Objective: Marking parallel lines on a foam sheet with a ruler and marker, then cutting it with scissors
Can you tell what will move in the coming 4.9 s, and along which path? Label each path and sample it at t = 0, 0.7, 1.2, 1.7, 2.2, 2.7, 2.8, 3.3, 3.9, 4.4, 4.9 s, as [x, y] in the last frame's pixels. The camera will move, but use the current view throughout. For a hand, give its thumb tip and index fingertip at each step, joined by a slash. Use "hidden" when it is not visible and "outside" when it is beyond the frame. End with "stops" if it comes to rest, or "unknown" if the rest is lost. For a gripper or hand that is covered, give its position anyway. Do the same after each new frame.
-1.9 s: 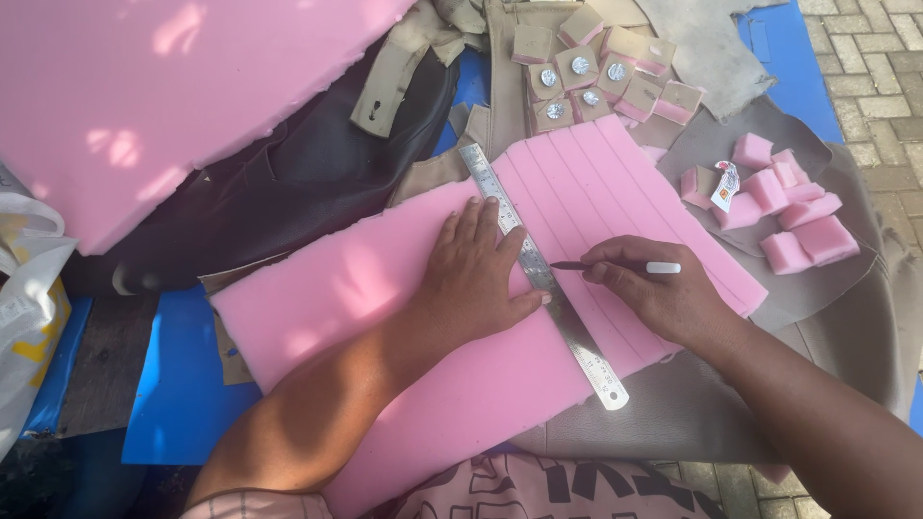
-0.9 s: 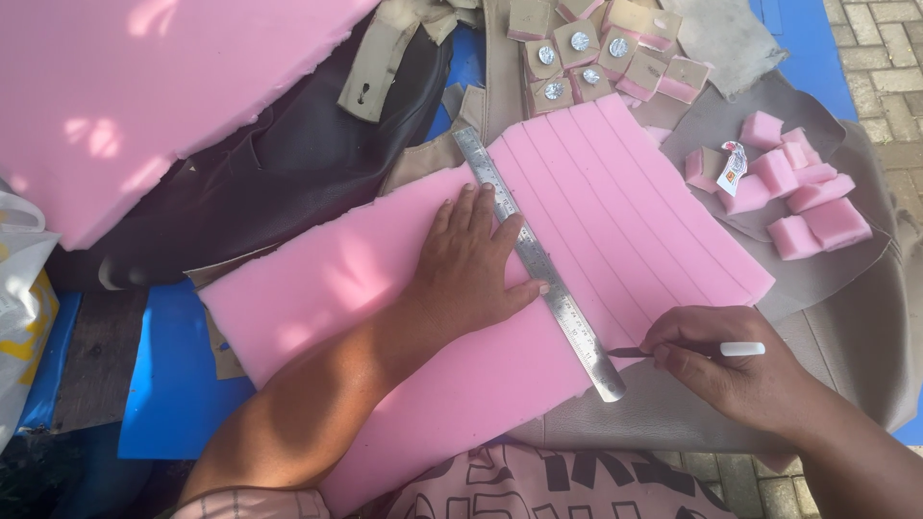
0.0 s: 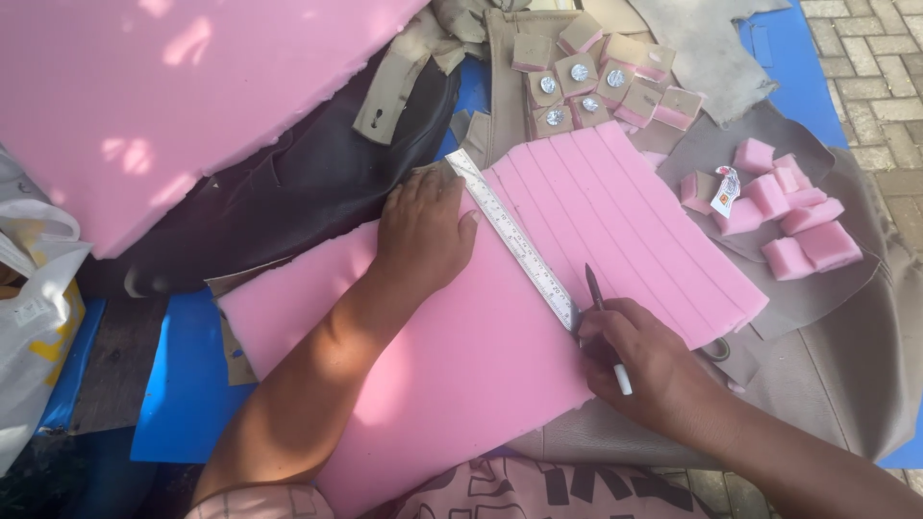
pink foam sheet with drawn lines: [487, 310] [539, 262] [537, 272] stops
steel ruler: [534, 264] [608, 177] [580, 215] [558, 236] [565, 239] [567, 241] [568, 243] [567, 250] [574, 262] stops
black marker with white end: [607, 329] [699, 264] [645, 273] [619, 305] [617, 309] [614, 314] [613, 315] [661, 290] [651, 205] [596, 177] [574, 164]
left hand: [469, 216]/[458, 186] [524, 148]/[522, 122] [500, 190]/[491, 145] [500, 192]/[495, 126] [546, 219]/[541, 184] [560, 239]/[544, 192] [567, 248]/[549, 193] [566, 256]/[541, 211] [567, 261]/[550, 212] stops
right hand: [599, 365]/[587, 339] [681, 296]/[673, 266] [633, 293]/[628, 274] [611, 332]/[598, 305] [622, 343]/[605, 326] [624, 339]/[602, 319] [623, 341]/[600, 322] [631, 308]/[635, 286] [631, 204]/[620, 188] [579, 175]/[580, 163] [558, 163]/[557, 151]

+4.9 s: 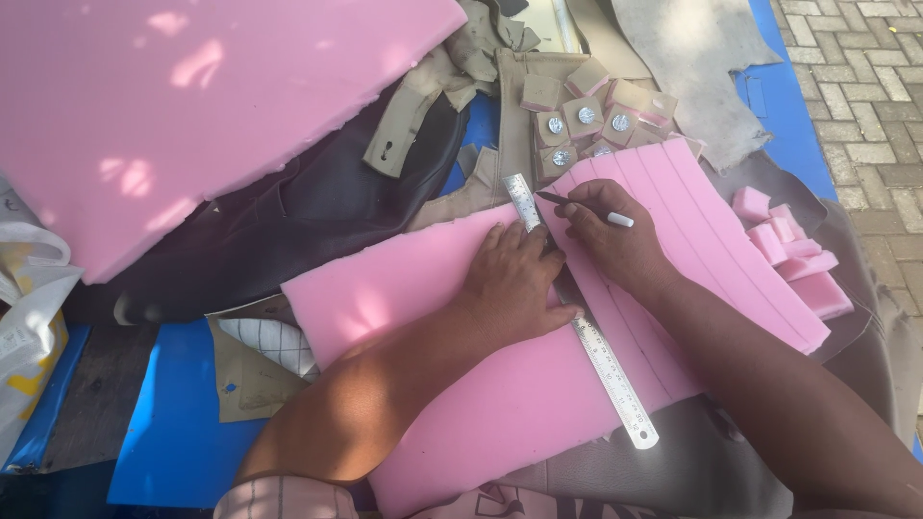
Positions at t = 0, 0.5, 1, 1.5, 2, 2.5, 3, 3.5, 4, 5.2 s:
steel ruler: [580, 310] [579, 311] [579, 309] [579, 309] [581, 309] [582, 310] [576, 306] [576, 306] [575, 305] [548, 307]
black marker with white end: [584, 208] [582, 214] [622, 247] [620, 260] [644, 294] [656, 316] [698, 365] [698, 382] [757, 405] [639, 423]
left hand: [572, 306]/[557, 257] [575, 306]/[556, 258] [574, 306]/[549, 258] [573, 308]/[546, 261] [577, 306]/[547, 263] [575, 304]/[547, 263] [571, 309]/[543, 262] [572, 310]/[543, 260] [572, 308]/[540, 265] [491, 215]/[488, 191]
right hand: [569, 206]/[567, 194] [566, 213]/[564, 203] [605, 244]/[597, 237] [604, 258]/[593, 253] [631, 292]/[615, 285] [642, 314]/[629, 308] [674, 364]/[667, 371] [672, 380]/[669, 388] [725, 401]/[704, 391] [604, 434]/[616, 418]

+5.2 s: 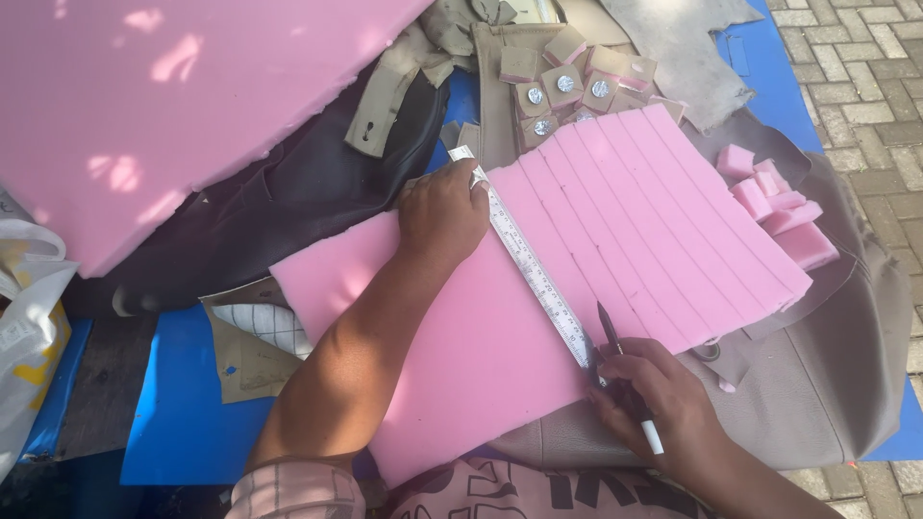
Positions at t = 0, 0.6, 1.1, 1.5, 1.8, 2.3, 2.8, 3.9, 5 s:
black marker with white end: [629, 378] [616, 386] [616, 388] [614, 389] [631, 386] [685, 264] [558, 182] [583, 235] [629, 287]
left hand: [477, 188]/[472, 166] [498, 202]/[491, 172] [516, 211]/[510, 189] [544, 271]/[527, 236] [546, 272]/[521, 243] [554, 282]/[519, 246] [546, 278]/[521, 237] [547, 279]/[518, 239] [545, 275]/[521, 222]
right hand: [596, 391]/[605, 374] [584, 390]/[595, 376] [584, 393]/[596, 377] [585, 392]/[592, 380] [594, 399]/[601, 375] [671, 261]/[668, 247] [545, 183]/[546, 173] [571, 240]/[565, 230] [615, 287]/[607, 283]

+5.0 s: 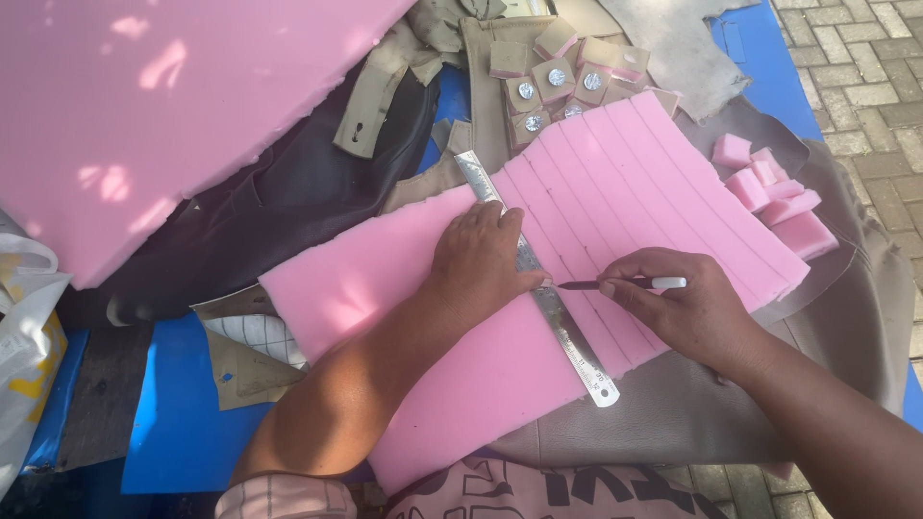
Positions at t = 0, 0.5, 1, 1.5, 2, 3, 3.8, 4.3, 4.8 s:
pink foam sheet with drawn lines: [531, 288] [531, 288] [531, 288] [531, 288] [531, 288] [527, 292] [581, 267] stops
steel ruler: [537, 280] [536, 277] [537, 274] [535, 271] [533, 280] [522, 317] [561, 314] [561, 273] [554, 266]
black marker with white end: [622, 284] [604, 275] [668, 358] [668, 355] [743, 359] [666, 350] [740, 337] [647, 347] [638, 350]
left hand: [538, 273]/[513, 220] [533, 265]/[514, 235] [538, 270]/[509, 244] [537, 269]/[508, 246] [531, 281]/[552, 265] [523, 383]/[525, 308] [547, 313]/[545, 325] [554, 267]/[575, 236] [539, 300]/[539, 251]
right hand: [608, 285]/[599, 280] [588, 276]/[582, 270] [643, 361]/[640, 361] [645, 363]/[639, 353] [718, 356]/[701, 366] [630, 361]/[636, 362] [703, 340]/[694, 332] [640, 350]/[619, 329] [625, 374]/[611, 340]

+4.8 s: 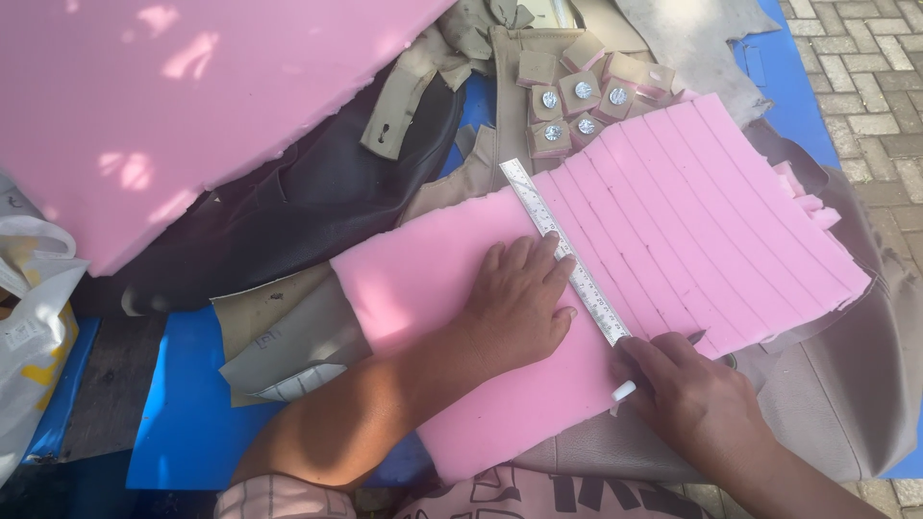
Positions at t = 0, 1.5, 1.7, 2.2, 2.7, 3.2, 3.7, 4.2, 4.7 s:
steel ruler: [578, 277] [591, 299] stops
black marker with white end: [659, 365] [676, 203] [618, 183] [584, 183] [581, 190] [632, 229] [625, 246] [694, 322] [685, 318]
right hand: [645, 388]/[632, 353] [653, 209]/[656, 195] [598, 180]/[599, 177] [571, 178]/[565, 172] [569, 185]/[561, 181] [618, 222]/[605, 223] [612, 241]/[599, 244] [668, 318]/[660, 327] [663, 312]/[650, 322]

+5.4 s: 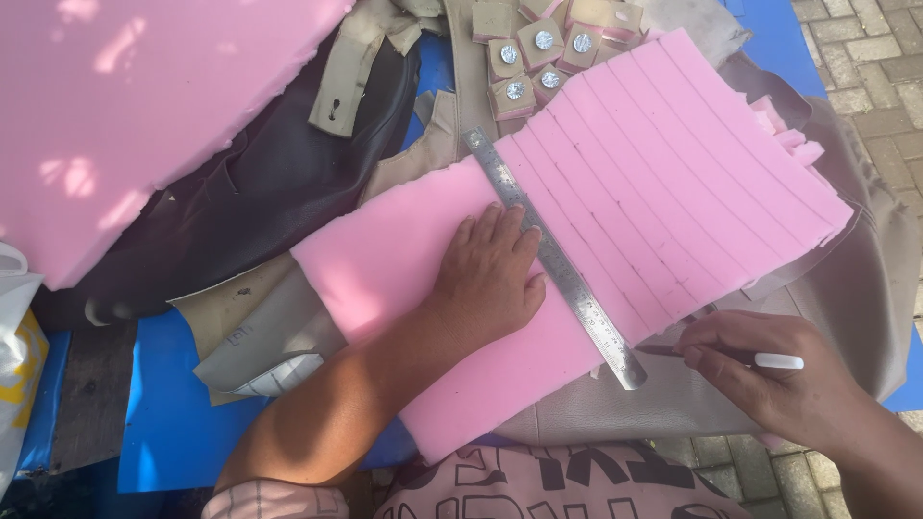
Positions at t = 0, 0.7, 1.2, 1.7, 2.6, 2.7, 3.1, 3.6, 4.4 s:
pink foam sheet with drawn lines: [570, 241] [573, 244] [615, 212] [611, 201] stops
steel ruler: [554, 261] [568, 307] [599, 296] [563, 233] [585, 222] stops
black marker with white end: [718, 355] [655, 310] [718, 279] [746, 273] [650, 293] [649, 293] [652, 301] [700, 287] [670, 307]
left hand: [533, 276]/[529, 237] [536, 284]/[545, 288] [553, 251]/[563, 274] [551, 214]/[542, 223] [583, 285]/[575, 219] stops
right hand: [692, 350]/[683, 365] [668, 318]/[642, 306] [714, 287]/[700, 281] [718, 297]/[721, 280] [655, 298]/[634, 289] [660, 304]/[632, 289] [665, 305]/[636, 295] [670, 313]/[670, 286] [647, 322]/[644, 305]

